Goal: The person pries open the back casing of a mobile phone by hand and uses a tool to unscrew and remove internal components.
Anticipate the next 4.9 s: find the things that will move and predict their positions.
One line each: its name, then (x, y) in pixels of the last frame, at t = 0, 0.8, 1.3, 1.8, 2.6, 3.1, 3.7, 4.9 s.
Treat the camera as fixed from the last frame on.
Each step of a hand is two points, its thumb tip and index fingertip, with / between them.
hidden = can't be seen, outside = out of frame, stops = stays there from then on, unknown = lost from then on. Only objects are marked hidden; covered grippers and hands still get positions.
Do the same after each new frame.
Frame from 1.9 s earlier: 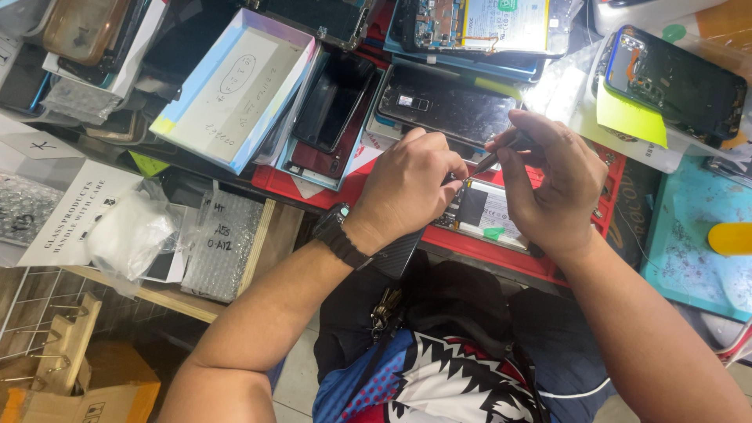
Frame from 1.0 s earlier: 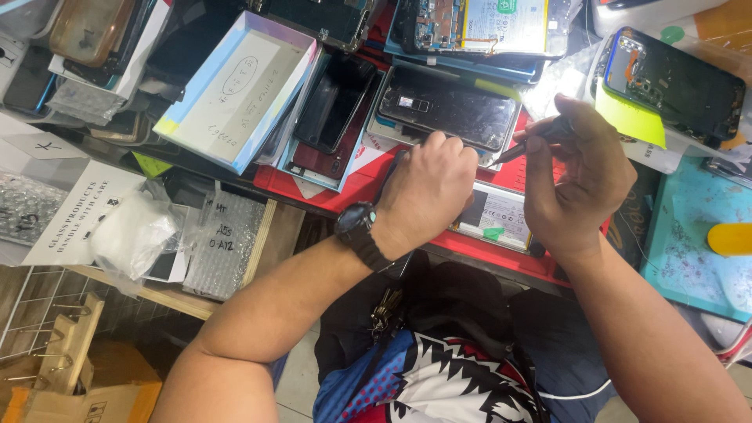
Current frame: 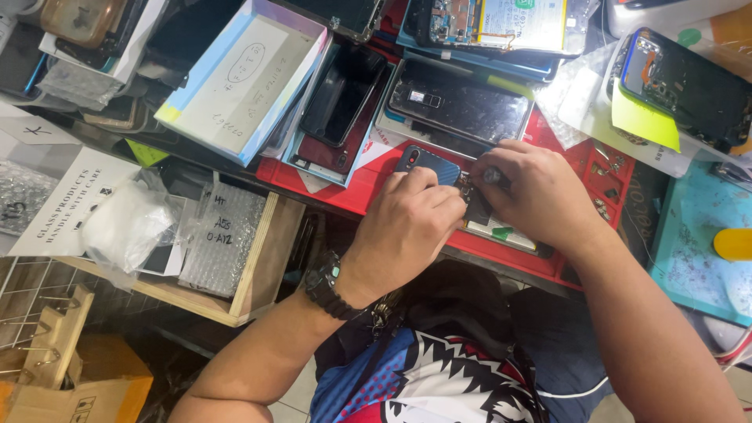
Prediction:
dark blue phone back cover: (414, 200) (409, 233) (410, 233) (408, 234) (404, 235) (405, 234) (404, 234) (412, 232)
dark metal precision screwdriver: (488, 177) (534, 171) (527, 178) (530, 166) (523, 185) (491, 233) (516, 213) (569, 195)
left hand: (456, 221)/(456, 213) (466, 203)/(462, 191) (465, 204)/(462, 190) (457, 206)/(456, 187) stops
right hand: (483, 185)/(476, 171) (521, 142)/(502, 167) (495, 156)/(493, 173) (522, 137)/(495, 168) (493, 167)/(483, 181) (468, 223)/(476, 210) (495, 210)/(499, 188) (590, 166)/(595, 162)

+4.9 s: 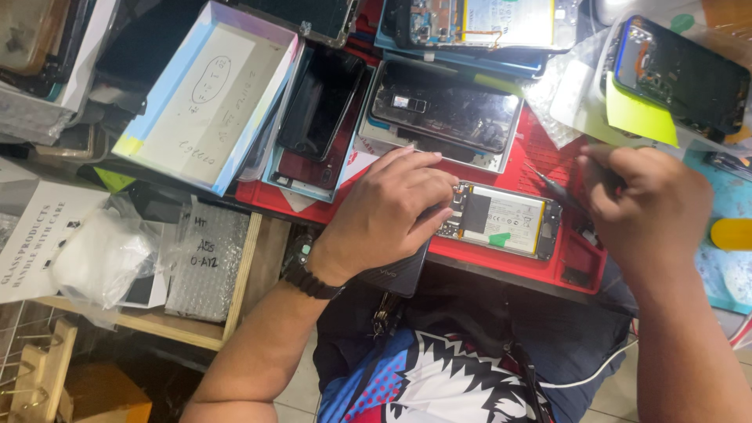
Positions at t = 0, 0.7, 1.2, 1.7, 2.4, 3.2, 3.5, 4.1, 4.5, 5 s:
dark metal precision screwdriver: (564, 196) (549, 187) stops
small red-handled screwdriver: hidden hidden (489, 179) (511, 179) (509, 181) (505, 180) (504, 183) stops
left hand: (447, 214)/(444, 198) (441, 220)/(440, 208) stops
right hand: (585, 165)/(590, 160) (577, 135)/(587, 152) (492, 181)/(493, 179) (484, 177)/(485, 173) (484, 182)/(483, 176) (484, 176)/(489, 173) (484, 179)/(487, 174) (479, 172)/(483, 163) (482, 173)/(483, 171) (473, 190)/(474, 183)

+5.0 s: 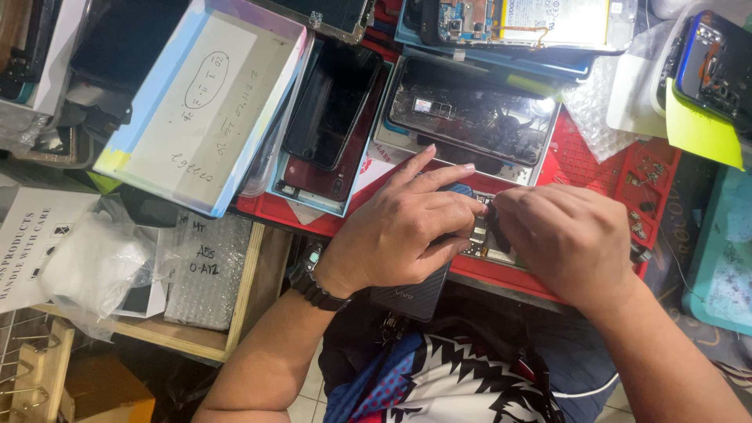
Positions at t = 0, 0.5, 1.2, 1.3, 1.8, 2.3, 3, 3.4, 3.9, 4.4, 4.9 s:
small red-handled screwdriver: (534, 201) (532, 197) (529, 221) (528, 221) (536, 210) (529, 197) (518, 206) (507, 200) (499, 206) (498, 205) (492, 206)
left hand: (465, 245)/(462, 233) (463, 247)/(461, 234) (463, 248)/(459, 236) (463, 249)/(460, 237) (460, 247)/(459, 235) (462, 248)/(458, 234) (463, 230)/(457, 218) (461, 230)/(460, 210) stops
right hand: (503, 211)/(506, 205) (509, 191)/(516, 177) (510, 213)/(516, 207) (510, 211)/(516, 207) (513, 205)/(511, 199) (510, 189)/(512, 178) (522, 211)/(520, 203) (516, 213)/(513, 198) (508, 224)/(508, 214) (510, 221)/(513, 209) (501, 231)/(505, 212)

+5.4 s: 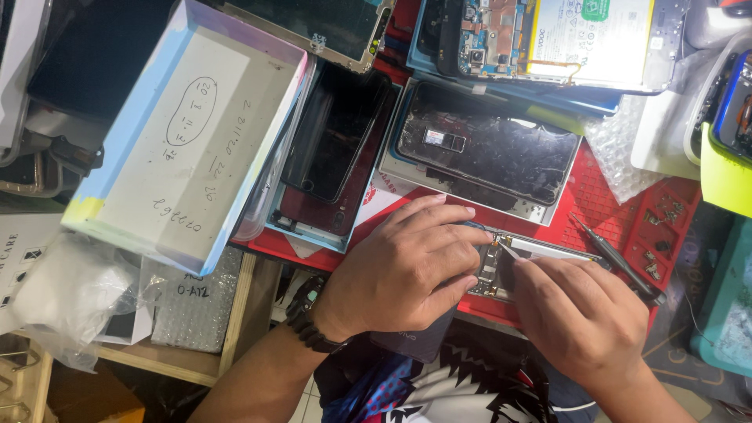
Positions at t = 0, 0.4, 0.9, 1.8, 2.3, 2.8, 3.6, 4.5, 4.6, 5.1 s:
small red-handled screwdriver: (513, 255) (535, 244) (608, 270) (521, 233) (518, 235) (519, 240) (519, 242) (518, 237) (519, 239) (525, 237)
right hand: (519, 270)/(520, 261) (542, 260)/(542, 246) (585, 248)/(592, 243) (534, 262)/(536, 233) (540, 271)/(527, 232) (536, 261)/(530, 239) (523, 252)/(537, 246) stops

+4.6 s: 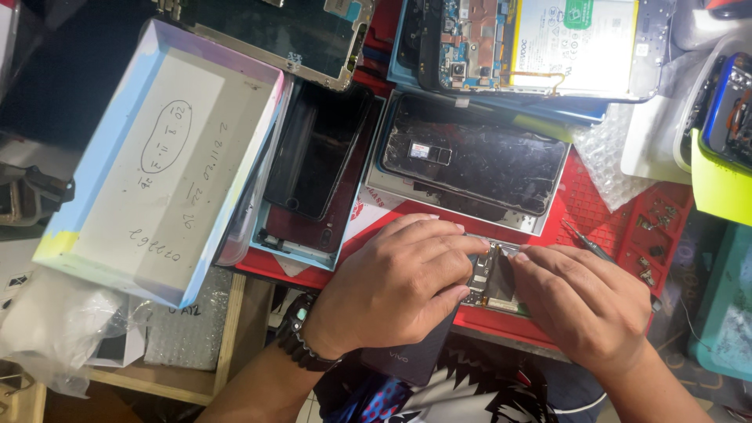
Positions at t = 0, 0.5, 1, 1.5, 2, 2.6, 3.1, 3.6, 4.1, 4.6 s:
dark blue phone back cover: (414, 335) (413, 337) (426, 336) (431, 339) (427, 338) (446, 345) (446, 345) (446, 345) (468, 314) (467, 291)
small red-handled screwdriver: (510, 251) (515, 250) (724, 259) hidden hidden hidden hidden hidden hidden hidden
left hand: (466, 294)/(469, 269) (466, 295)/(466, 274) (470, 297)/(459, 284) (471, 298)/(460, 287) (470, 297)/(458, 285) (489, 258)/(482, 246) (458, 169)/(451, 162) (457, 173)/(454, 162) (483, 320)/(474, 239) (472, 312)/(479, 237)
right hand: (518, 263)/(524, 255) (519, 263)/(527, 254) (726, 273)/(731, 274) (721, 265)/(712, 267) (701, 291)/(731, 291) (497, 354)/(525, 327) (495, 347)/(524, 320) (498, 348)/(528, 323) (523, 367)/(561, 357) outside

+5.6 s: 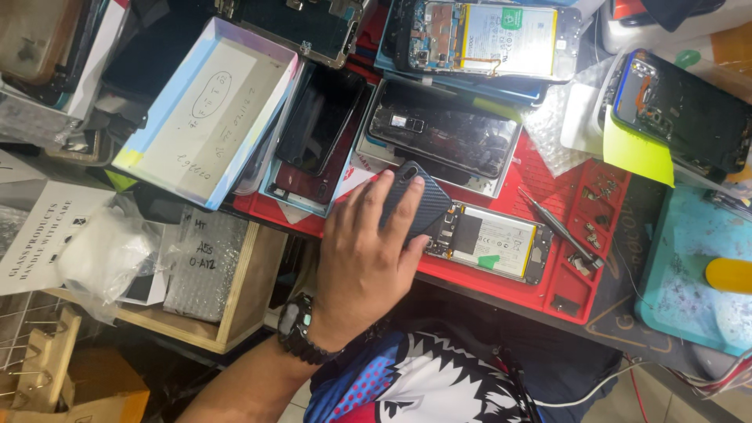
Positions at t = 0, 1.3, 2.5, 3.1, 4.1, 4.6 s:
dark blue phone back cover: (405, 214) (393, 231) (396, 221) (382, 216) (382, 207) (379, 206)
yellow rubber band: hidden (538, 341) (687, 285) stops
thin metal pry blade: hidden (601, 355) (672, 300) (486, 204) (478, 201) (477, 203)
left hand: (429, 241)/(424, 182) (525, 341)/(536, 322) (438, 233)/(446, 194) (427, 224)/(444, 199) stops
right hand: (667, 339)/(680, 321) (570, 354)/(570, 348) (657, 324)/(670, 280) (505, 217)/(497, 204) (497, 218)/(490, 196) (496, 215)/(490, 195)

